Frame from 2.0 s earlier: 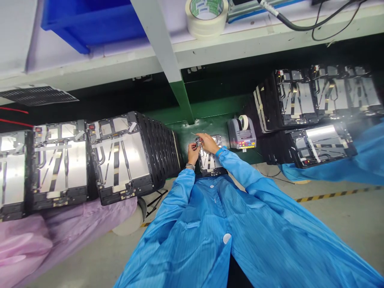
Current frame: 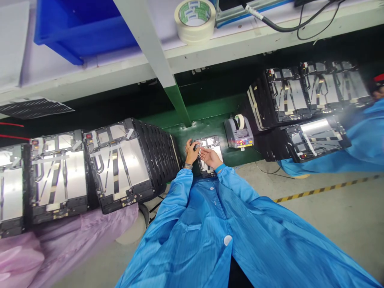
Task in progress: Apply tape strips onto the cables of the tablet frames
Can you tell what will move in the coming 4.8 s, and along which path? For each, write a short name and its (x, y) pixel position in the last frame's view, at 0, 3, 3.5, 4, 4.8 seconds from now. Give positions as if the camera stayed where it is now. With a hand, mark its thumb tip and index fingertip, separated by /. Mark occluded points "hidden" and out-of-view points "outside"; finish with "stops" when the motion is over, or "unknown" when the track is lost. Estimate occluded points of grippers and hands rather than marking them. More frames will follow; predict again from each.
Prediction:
tablet frame with cables: (208, 154) (117, 168) (111, 171) (110, 166) (110, 166)
left hand: (200, 148)/(200, 145) (94, 171)/(90, 165) unknown
right hand: (203, 150)/(201, 149) (130, 191)/(133, 153) (122, 190)/(134, 149) (233, 156)/(233, 157) (246, 151)/(246, 151)

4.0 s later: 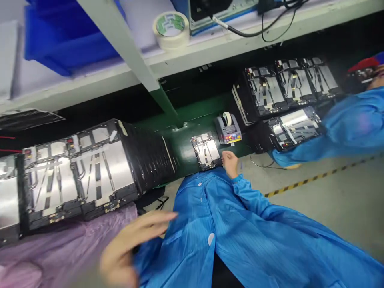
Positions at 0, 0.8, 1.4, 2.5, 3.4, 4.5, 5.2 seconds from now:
small white tape strip: (232, 145) (234, 145) (237, 147) (209, 126) (210, 131) (204, 130) (204, 128)
right hand: (222, 151)/(222, 153) (235, 146)/(235, 147) (232, 148)/(236, 149) (211, 140)/(210, 128) (212, 140)/(210, 130) (210, 143)/(204, 130) (209, 142)/(205, 129)

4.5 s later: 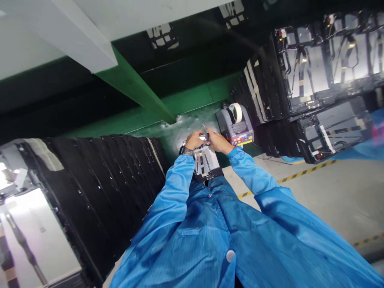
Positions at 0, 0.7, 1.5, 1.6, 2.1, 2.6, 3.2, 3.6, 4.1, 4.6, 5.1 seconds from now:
small white tape strip: (205, 126) (205, 125) (217, 123) (218, 124) (194, 138) (187, 142) (184, 142) (190, 147) (191, 154) (190, 152) hidden
left hand: (207, 142)/(205, 135) (207, 143)/(205, 135) (207, 143)/(206, 135) (207, 143)/(205, 135) (180, 143)/(179, 140) (188, 151)/(185, 147) (189, 149)/(185, 147) (189, 149)/(185, 147) (189, 149)/(183, 146) (189, 149)/(188, 146) (189, 148)/(190, 146)
right hand: (212, 143)/(205, 127) (211, 142)/(206, 126) (212, 139)/(218, 126) (214, 139)/(219, 128) (199, 149)/(195, 137) (194, 149)/(185, 140) (192, 148)/(181, 141) (192, 152)/(191, 143) (194, 156)/(191, 150) (195, 153)/(192, 150) (197, 155)/(192, 156)

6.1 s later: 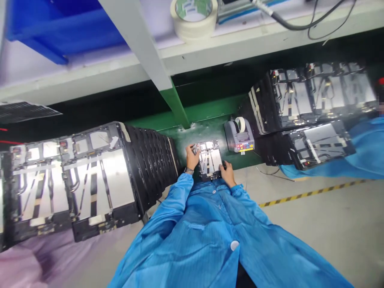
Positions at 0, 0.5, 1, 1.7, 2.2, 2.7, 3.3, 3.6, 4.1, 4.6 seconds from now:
tablet frame with cables: (209, 159) (216, 155) (190, 154) stops
small white tape strip: hidden hidden (242, 153) (242, 154) (246, 155) (250, 161) (240, 162) (230, 150) (225, 139) (225, 136)
left hand: (199, 152)/(195, 147) (216, 163)/(209, 153) (190, 162)/(179, 156) (215, 150)/(213, 141) (218, 149)/(217, 141) (219, 154)/(218, 144) (225, 152)/(219, 143) (221, 151)/(217, 144) stops
right hand: (221, 165)/(223, 160) (227, 162)/(229, 157) (199, 166)/(202, 158) (246, 154)/(245, 156) (245, 154)/(245, 156) (243, 161)/(249, 163) (234, 168)/(240, 163) (230, 160)/(231, 152) (222, 149)/(226, 139) (222, 149)/(226, 137)

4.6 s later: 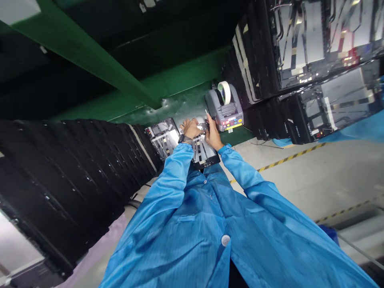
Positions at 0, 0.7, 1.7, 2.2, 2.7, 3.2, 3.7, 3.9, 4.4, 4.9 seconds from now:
small white tape strip: (207, 112) (196, 116) (195, 113) (196, 112) (200, 113) (208, 128) (207, 130) (207, 132) (207, 131) (207, 128)
left hand: (204, 131)/(198, 125) (205, 129)/(198, 125) (203, 131)/(197, 123) (203, 130)/(197, 123) (203, 130)/(197, 123) (204, 130)/(198, 125) (203, 130)/(198, 125) (202, 130)/(198, 125) (198, 127)/(195, 123) (177, 137)/(178, 134)
right hand: (205, 130)/(208, 114) (204, 135)/(198, 118) (202, 131)/(197, 117) (202, 131)/(198, 115) (204, 130)/(203, 115) (208, 141)/(208, 129) (207, 144)/(205, 132) (206, 145)/(203, 133) (206, 143)/(205, 131) (203, 141)/(206, 128)

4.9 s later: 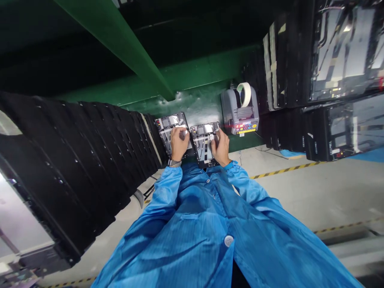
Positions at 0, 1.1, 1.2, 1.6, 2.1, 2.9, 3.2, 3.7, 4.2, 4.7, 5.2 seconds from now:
small white tape strip: (218, 128) (196, 124) (196, 124) (194, 125) (193, 125) (195, 125) (195, 124) (196, 127) (195, 140) stops
left hand: (187, 134)/(187, 130) (193, 138)/(188, 127) (193, 138)/(188, 127) (193, 136)/(188, 126) (193, 135)/(187, 125) (193, 138)/(186, 130) (195, 135)/(186, 125) (196, 134)/(182, 120) (195, 135)/(184, 120) (196, 136)/(189, 120) (195, 135)/(195, 129)
right hand: (212, 141)/(217, 128) (199, 132)/(193, 123) (199, 132)/(192, 123) (199, 133)/(192, 124) (200, 135)/(192, 125) (200, 135)/(194, 124) (200, 134)/(194, 124) (201, 135)/(196, 124) (198, 143)/(198, 136) (200, 140)/(197, 136) (202, 137)/(197, 136)

